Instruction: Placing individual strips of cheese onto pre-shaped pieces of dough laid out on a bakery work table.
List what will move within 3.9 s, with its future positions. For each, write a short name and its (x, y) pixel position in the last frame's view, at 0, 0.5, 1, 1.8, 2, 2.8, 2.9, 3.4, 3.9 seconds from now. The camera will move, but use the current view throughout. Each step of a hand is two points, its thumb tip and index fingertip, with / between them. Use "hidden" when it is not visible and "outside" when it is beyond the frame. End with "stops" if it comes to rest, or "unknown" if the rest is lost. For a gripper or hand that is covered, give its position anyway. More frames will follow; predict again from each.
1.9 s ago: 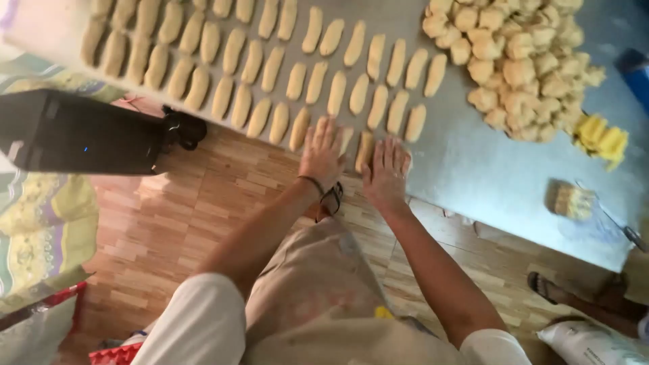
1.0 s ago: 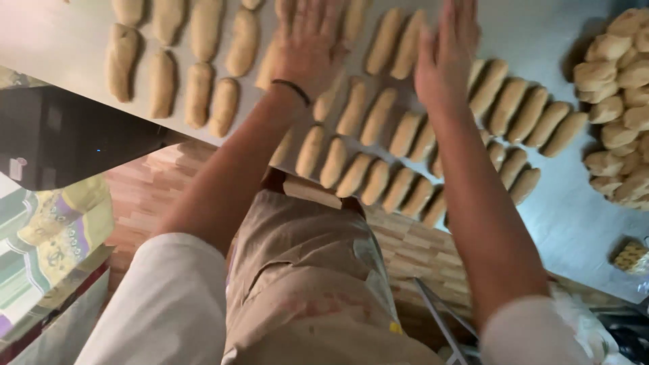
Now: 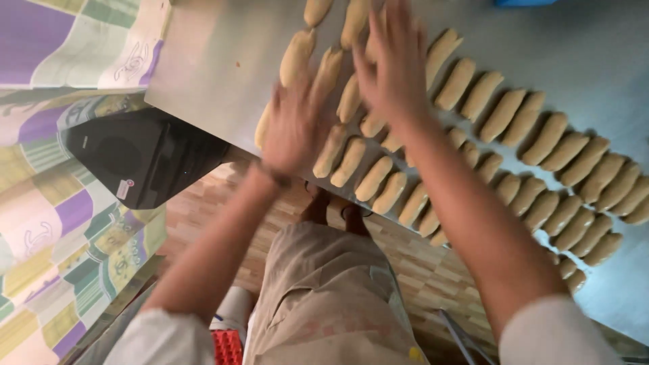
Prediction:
left hand: (330, 117)/(328, 68) (330, 73)/(325, 34) (322, 163)/(306, 125) (422, 227)/(433, 196) (413, 226)/(422, 196) (463, 255)/(477, 227) (462, 254)/(473, 225) (476, 278)/(500, 256) (539, 290)/(564, 269)
right hand: (355, 56)/(365, 19) (308, 169)/(304, 133) (342, 189)/(352, 155) (475, 242)/(499, 218) (466, 266)/(484, 244) (514, 279)/(538, 263) (503, 275)/(520, 255) (491, 284)/(506, 266) (572, 289)/(596, 279)

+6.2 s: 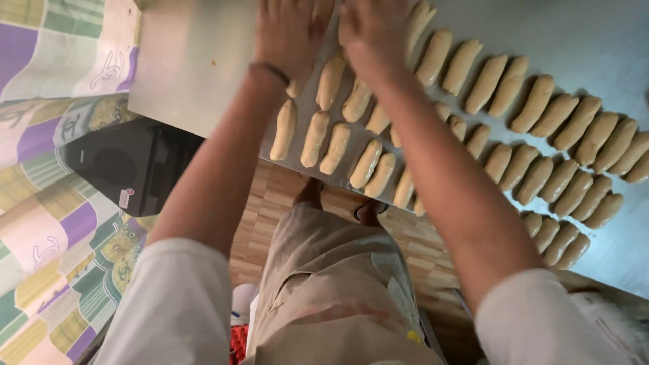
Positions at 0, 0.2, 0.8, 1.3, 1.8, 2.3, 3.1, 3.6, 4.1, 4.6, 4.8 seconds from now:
left hand: (319, 29)/outside (307, 47)/(306, 14) (293, 178)/(294, 148) (297, 3)/outside (300, 127)/(280, 91) (355, 192)/(356, 171) outside outside outside outside outside

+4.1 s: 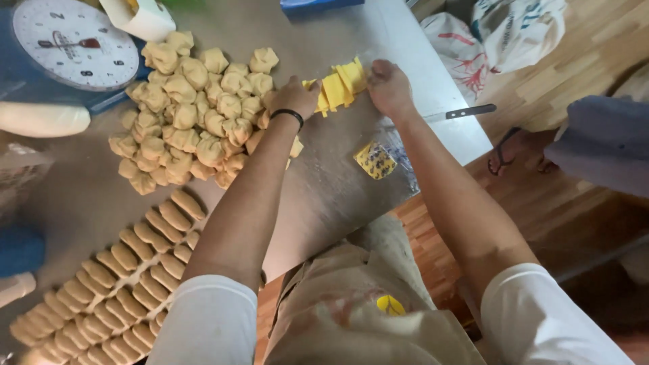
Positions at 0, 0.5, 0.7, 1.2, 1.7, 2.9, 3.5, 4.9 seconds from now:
bunch of yellow cheese strips: (339, 85) (332, 90) (335, 89) (339, 97) (316, 114) (266, 197) (260, 210) (204, 328)
small clump of cheese strips: hidden hidden hidden hidden (328, 77) (323, 91) (257, 190) hidden
left hand: (318, 81)/(300, 89) (332, 83)/(308, 85) (338, 83)/(315, 83) (337, 86)/(324, 88) (310, 96)/(312, 95) (233, 204)/(250, 171) (224, 221)/(239, 186) (169, 359)/(173, 330)
right hand: (368, 78)/(373, 68) (339, 88)/(352, 81) (338, 86)/(358, 72) (337, 91)/(348, 84) (309, 120)/(321, 89) (331, 105)/(335, 91) (271, 192)/(263, 183) (308, 146)/(310, 147)

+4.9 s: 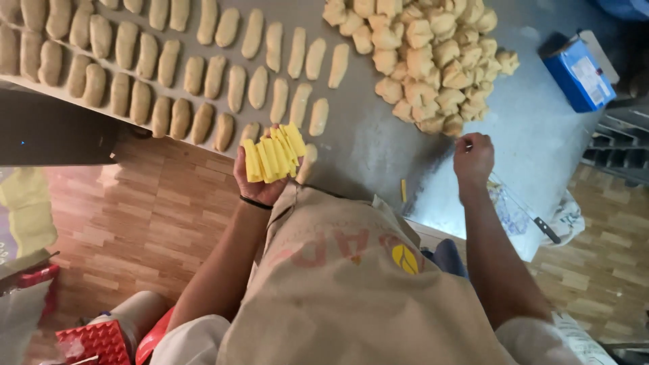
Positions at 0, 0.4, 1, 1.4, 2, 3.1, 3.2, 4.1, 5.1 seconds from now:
bunch of yellow cheese strips: (273, 155) (249, 128) (228, 92) (266, 119) (237, 120) (254, 149) (265, 151) (224, 122) (236, 151)
yellow cheese strip: hidden hidden hidden hidden hidden hidden (285, 127) (290, 128) (306, 152)
left hand: (239, 143)/(270, 128) (215, 116)/(252, 103) (198, 75)/(243, 73) (235, 104)/(278, 90) (216, 106)/(255, 103) (225, 133)/(260, 120) (237, 136)/(269, 122) (202, 100)/(235, 95) (213, 134)/(248, 123)
right hand: (460, 137)/(462, 139) (353, 58)/(356, 60) (451, 152)/(457, 148) (421, 139)/(424, 140) (379, 145)/(387, 137) (283, 127)/(283, 121) (287, 135)/(290, 128) (306, 130)/(304, 125) (285, 129)/(282, 126)

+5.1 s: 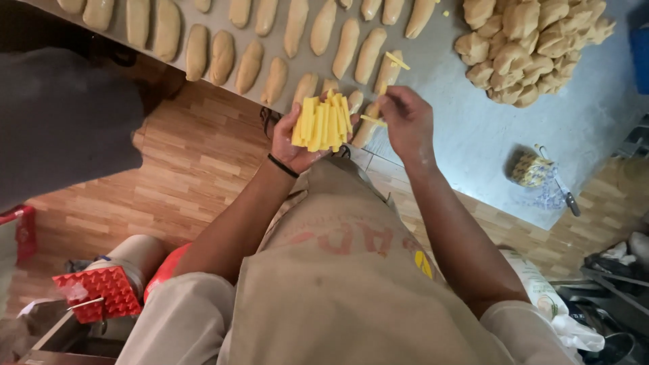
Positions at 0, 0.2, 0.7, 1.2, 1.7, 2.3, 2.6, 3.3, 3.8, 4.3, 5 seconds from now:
bunch of yellow cheese strips: (322, 123) (308, 121) (317, 111) (314, 83) (314, 73) (298, 53) (300, 45) (342, 64) (355, 80) (322, 93) (272, 91)
yellow cheese strip: hidden hidden hidden hidden (342, 56) (337, 57) (394, 23) outside stops
short cheese piece: hidden hidden hidden hidden hidden hidden hidden hidden (402, 43) (418, 51) (341, 29)
left hand: (300, 102)/(336, 89) (286, 99)/(321, 89) (302, 89)/(330, 81) (291, 62)/(325, 59) (294, 51)/(322, 46) (280, 26)/(312, 23) (278, 16)/(318, 11) (342, 46)/(364, 40) (349, 57)/(381, 60) (303, 75)/(341, 67) (247, 74)/(291, 66)
right hand: (376, 99)/(374, 95) (358, 105)/(359, 103) (339, 103)/(341, 95) (383, 40)/(376, 42) (336, 66)/(339, 60) (336, 47)/(336, 38) (397, 3)/outside (370, 37)/(365, 27) (414, 36)/(410, 27) (425, 47)/(425, 42) (346, 28)/(342, 23)

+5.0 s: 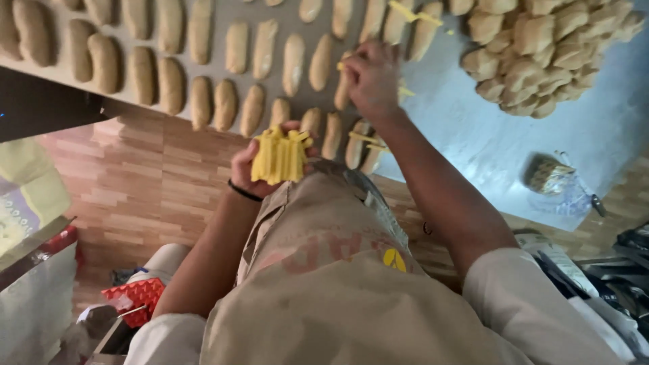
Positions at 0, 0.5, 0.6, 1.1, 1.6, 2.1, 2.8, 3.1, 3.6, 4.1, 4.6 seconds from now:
bunch of yellow cheese strips: (280, 156) (248, 163) (248, 164) (287, 146) (310, 111) (297, 133) (289, 117) (293, 113) (288, 106) (254, 130) (252, 162)
left hand: (255, 146)/(296, 126) (237, 146)/(282, 135) (235, 146)/(282, 135) (272, 128)/(315, 120) (286, 95)/(327, 83) (281, 109)/(324, 101) (268, 99)/(304, 89) (266, 99)/(305, 87) (256, 89)/(295, 78) (225, 115)/(267, 98) (237, 143)/(275, 134)
right hand: (348, 71)/(344, 66) (276, 155)/(273, 147) (279, 151)/(279, 143) (312, 129)/(308, 116) outside (323, 125)/(318, 114) outside/(387, 7) (406, 6)/outside (443, 41)/(443, 42) (336, 86)/(338, 89) (279, 153)/(281, 148)

